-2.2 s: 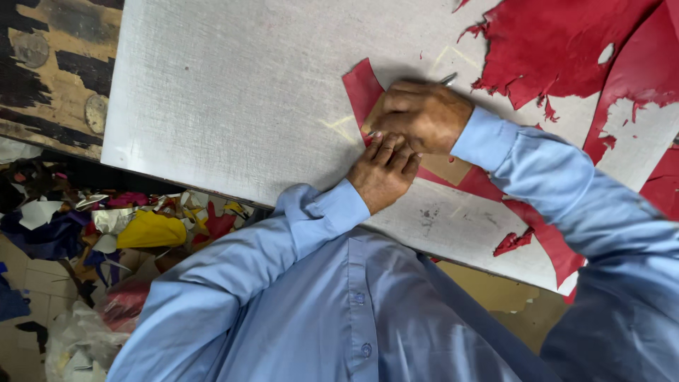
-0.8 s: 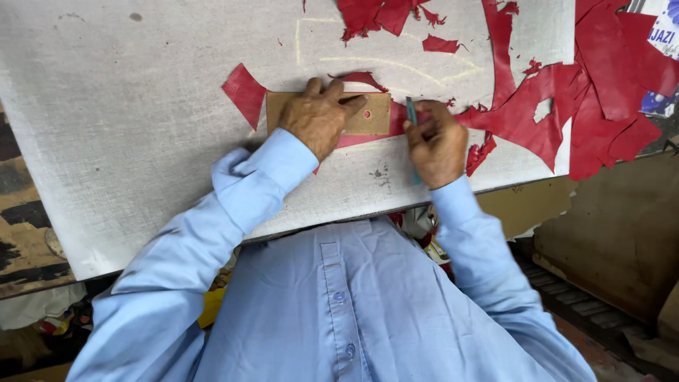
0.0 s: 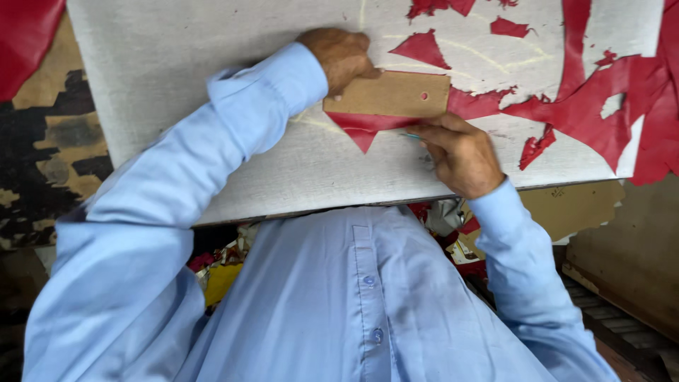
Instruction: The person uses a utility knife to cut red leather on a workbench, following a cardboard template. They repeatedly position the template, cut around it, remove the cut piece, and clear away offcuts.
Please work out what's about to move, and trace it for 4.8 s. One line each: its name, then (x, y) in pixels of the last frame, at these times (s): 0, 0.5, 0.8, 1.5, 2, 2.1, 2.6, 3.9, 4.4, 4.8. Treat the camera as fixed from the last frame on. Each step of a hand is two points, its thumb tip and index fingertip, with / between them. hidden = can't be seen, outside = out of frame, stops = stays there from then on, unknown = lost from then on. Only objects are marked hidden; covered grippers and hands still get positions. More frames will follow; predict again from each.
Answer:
teal utility knife: (416, 136) (403, 116) (421, 112) (456, 103) (530, 176) (584, 166) (588, 36) (649, 150) (465, 234) (507, 101)
rectangular cardboard template: (386, 93) (383, 91) (380, 90) (392, 89) (529, 151) (577, 144) outside stops
large ragged red leather hide: (443, 6) (443, 6) (443, 6) (443, 6) (443, 6) (443, 6) outside hidden outside outside
rectangular red leather piece: hidden hidden hidden (403, 68) (487, 134) (445, 185) hidden hidden hidden hidden
red leather offcut with a hole: (594, 109) (594, 109) (594, 109) (594, 109) (594, 109) (594, 109) (441, 138) (366, 113) (428, 204) hidden
triangular red leather offcut: (364, 128) (364, 128) (364, 128) (510, 112) hidden hidden hidden hidden hidden hidden
left hand: (337, 84)/(375, 73) (333, 85)/(372, 71) (356, 77)/(373, 68) (348, 110)/(361, 74) (491, 176)/(514, 103) (496, 168)/(501, 96) (362, 119)/(376, 112) unknown
right hand: (423, 144)/(409, 129) (361, 124)/(343, 110) (484, 140)/(463, 125) (463, 121)/(451, 101) (500, 160)/(521, 131) (549, 147)/(570, 128) (556, 35)/(593, 21) (592, 145)/(636, 122) (459, 229)/(456, 219) (461, 112)/(504, 87)

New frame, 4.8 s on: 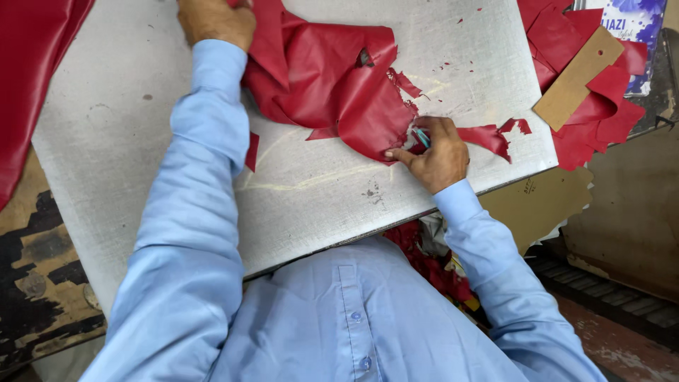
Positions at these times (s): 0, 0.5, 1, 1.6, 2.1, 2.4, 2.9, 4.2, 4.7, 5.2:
teal utility knife: (422, 138) (404, 172) (418, 146) (398, 158) (435, 184) (430, 178) (460, 216) (461, 63) (489, 78) (489, 78)
large ragged red leather hide: (324, 80) (210, 123) (279, 149) (279, 145) (304, 144) (304, 145) (311, 211) (306, 150) (281, 156) (293, 145)
right hand: (389, 156)/(416, 128) (388, 180)/(400, 170) (386, 167)/(408, 142) (381, 169)/(392, 155) (410, 183)/(420, 172) (406, 182)/(423, 176) (451, 220)/(456, 209) (446, 64)/(469, 55) (389, 154)/(417, 94) (282, 232)/(274, 174)

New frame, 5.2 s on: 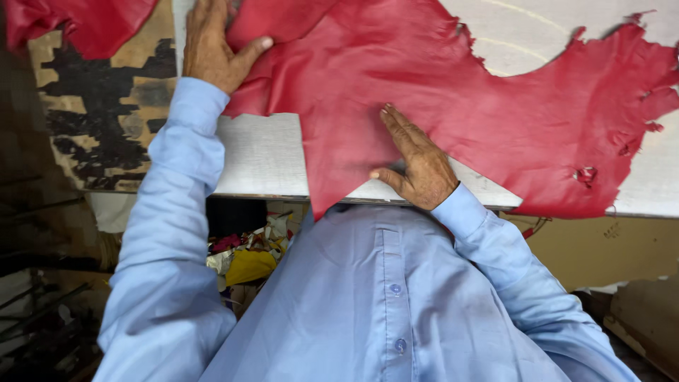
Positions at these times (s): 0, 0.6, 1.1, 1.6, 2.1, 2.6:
large ragged red leather hide: (414, 90) (387, 87) (400, 93) (447, 93) (428, 114) (450, 102)
left hand: (271, 47)/outside (63, 89)/(73, 91) (165, 100)/(163, 109) (350, 125)/(358, 78) (345, 115)/(338, 92) (333, 96)/(324, 78)
right hand: (371, 175)/(389, 113) (333, 139)/(341, 87) (422, 122)/(409, 96) (666, 168)/(604, 128) (541, 163)/(556, 147) (560, 191)/(574, 193)

